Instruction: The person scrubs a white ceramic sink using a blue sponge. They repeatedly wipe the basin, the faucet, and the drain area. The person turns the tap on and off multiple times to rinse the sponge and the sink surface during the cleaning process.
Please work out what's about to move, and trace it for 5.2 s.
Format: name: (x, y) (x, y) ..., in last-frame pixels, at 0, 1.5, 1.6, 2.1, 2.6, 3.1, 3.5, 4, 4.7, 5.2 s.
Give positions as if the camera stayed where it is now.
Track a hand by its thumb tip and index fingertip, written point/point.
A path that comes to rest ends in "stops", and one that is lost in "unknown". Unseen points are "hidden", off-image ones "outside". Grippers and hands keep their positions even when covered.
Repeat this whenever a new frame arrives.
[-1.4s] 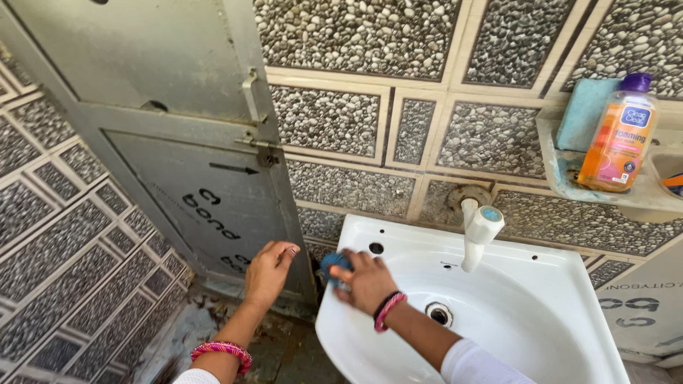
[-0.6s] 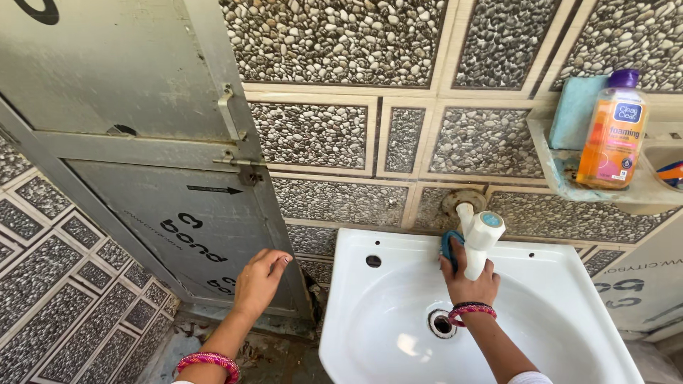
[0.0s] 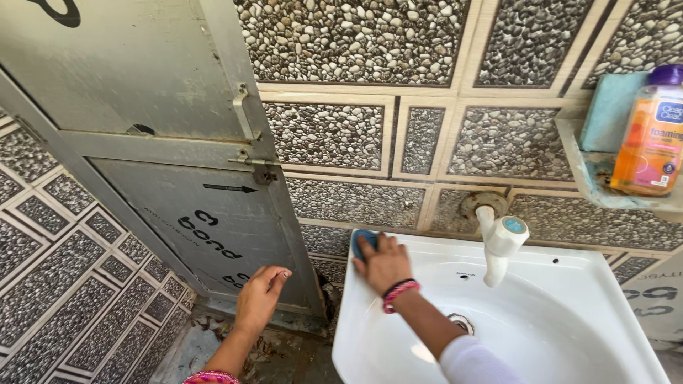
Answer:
blue scrub brush: (364, 243) (573, 264) (571, 263) (514, 254) (434, 251) (380, 246) (368, 247) (414, 248) (521, 256) (565, 280)
left hand: (284, 274)/(286, 273) (398, 269)/(398, 268) (402, 271)/(402, 271) (356, 264)/(358, 263) (326, 255)/(328, 256) (309, 267)/(309, 266) (308, 272)/(309, 271) (351, 269)/(352, 269) (416, 288)/(416, 290) (431, 302)/(433, 305)
right hand: (357, 259)/(366, 235) (564, 285)/(572, 260) (556, 282)/(566, 259) (502, 272)/(511, 250) (424, 268)/(430, 242) (372, 265)/(376, 241) (363, 265)/(363, 240) (408, 266)/(406, 241) (513, 275)/(513, 251) (560, 301)/(553, 272)

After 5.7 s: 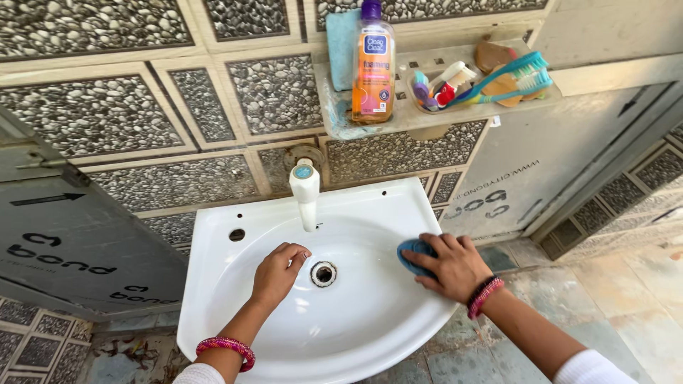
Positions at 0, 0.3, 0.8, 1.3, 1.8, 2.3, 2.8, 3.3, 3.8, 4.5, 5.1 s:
blue scrub brush: (415, 256) (424, 259) (402, 201) (405, 210) (413, 271) (332, 334) (215, 357) (238, 357) (356, 337) (344, 337) (196, 336)
left hand: (303, 255)/(307, 258) (301, 255)/(305, 259) (290, 256)/(294, 257) (316, 260)/(320, 263) (315, 256)/(318, 260) (280, 260)/(285, 261) (233, 272)/(238, 272) (217, 268)/(222, 265) (290, 268)/(295, 268) (270, 274)/(275, 275) (176, 269)/(182, 266)
right hand: (418, 279)/(404, 251) (425, 281)/(412, 252) (397, 219)/(393, 194) (402, 230)/(396, 205) (417, 297)/(402, 264) (336, 363)/(323, 325) outside/(208, 351) outside/(219, 354) (374, 368)/(339, 336) (361, 366)/(326, 341) (205, 363)/(178, 335)

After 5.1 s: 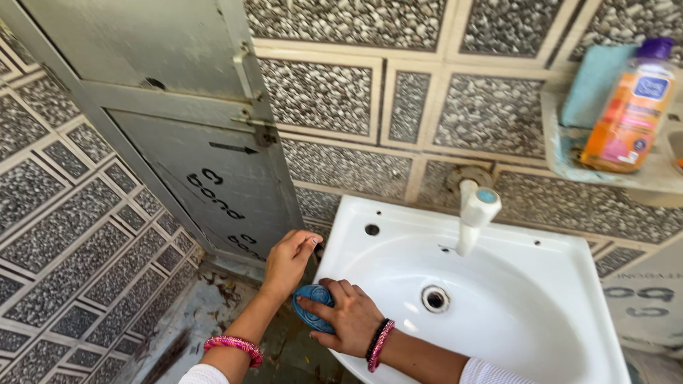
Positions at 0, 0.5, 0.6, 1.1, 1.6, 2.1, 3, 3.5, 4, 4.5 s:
blue scrub brush: (314, 307) (342, 224) (344, 213) (329, 261) (411, 343) (450, 356) (470, 348) (387, 340) (432, 300) (418, 321)
left hand: (314, 240)/(317, 239) (301, 230)/(304, 229) (302, 230)/(304, 230) (309, 240)/(312, 240) (323, 241)/(325, 240) (338, 235)/(341, 234) (376, 251)/(376, 251) (375, 252)/(375, 251) (379, 253)/(379, 253) (390, 258)/(391, 257)
right hand: (315, 336)/(301, 300) (335, 242)/(335, 212) (336, 230)/(337, 202) (327, 288)/(321, 251) (392, 338)/(397, 320) (430, 350)/(439, 335) (455, 343)/(462, 325) (371, 327)/(385, 318) (434, 327)/(434, 295) (409, 337)/(416, 314)

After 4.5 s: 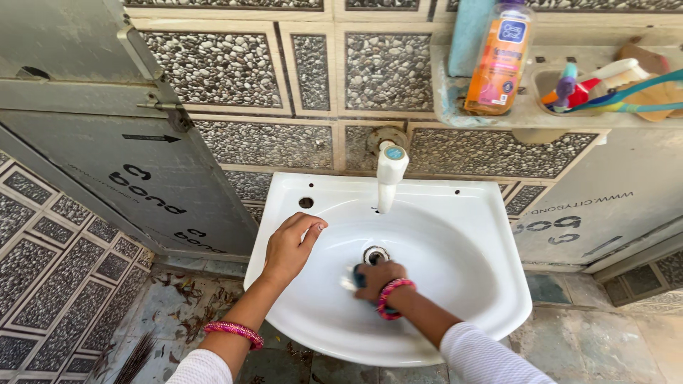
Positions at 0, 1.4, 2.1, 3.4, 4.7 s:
blue scrub brush: (364, 282) (311, 300) (306, 259) (301, 285) (331, 240)
left hand: (320, 225)/(322, 225) (305, 231)/(306, 229) (286, 210)/(288, 208) (307, 225)/(312, 225) (308, 223)/(311, 221)
right hand: (356, 298)/(363, 276) (319, 320)/(297, 282) (310, 287)/(306, 239) (311, 312)/(301, 261) (330, 263)/(344, 222)

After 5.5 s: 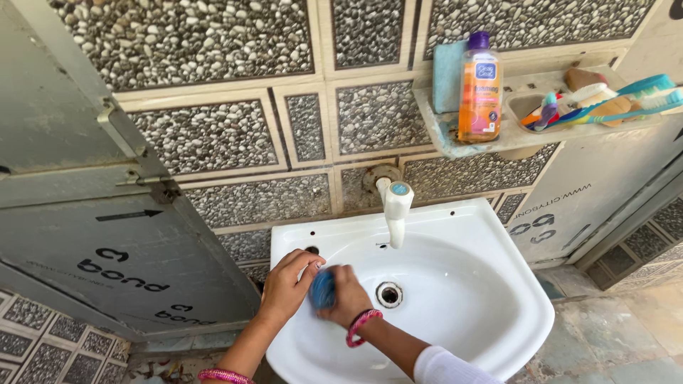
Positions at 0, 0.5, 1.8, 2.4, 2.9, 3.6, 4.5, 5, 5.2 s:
blue scrub brush: (323, 289) (356, 318) (431, 308) (397, 255) (449, 293) (370, 353) (386, 340) (401, 293) (406, 275)
left hand: (318, 263)/(320, 259) (318, 271)/(320, 269) (394, 173)/(388, 160) (419, 179)/(410, 188) (418, 177)/(407, 182) (412, 171)/(402, 180) (415, 170)/(405, 179) stops
right hand: (324, 312)/(333, 269) (360, 341)/(356, 300) (450, 325)/(430, 303) (394, 287)/(373, 283) (464, 304)/(457, 290) (349, 337)/(344, 320) (391, 353)/(378, 330) (343, 314)/(337, 303) (373, 296)/(367, 273)

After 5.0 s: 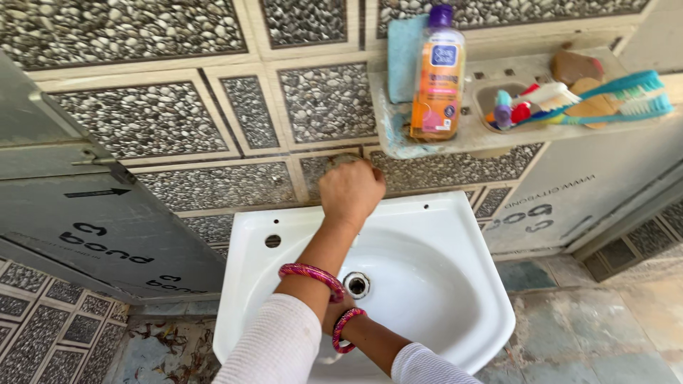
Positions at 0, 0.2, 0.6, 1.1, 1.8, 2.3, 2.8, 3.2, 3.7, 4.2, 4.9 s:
blue scrub brush: (366, 291) (375, 272) (360, 309) (344, 331) (380, 276) (369, 330) (357, 285) (356, 305) (366, 341) stops
right hand: (306, 307)/(304, 295) (339, 292)/(335, 267) (372, 332)/(361, 303) (358, 351)/(339, 323) (353, 301)/(345, 282) (390, 347)/(363, 325) (362, 297)/(348, 269) (359, 314)/(352, 284) (379, 356)/(356, 337) (325, 308)/(322, 282) (366, 353)/(353, 329)

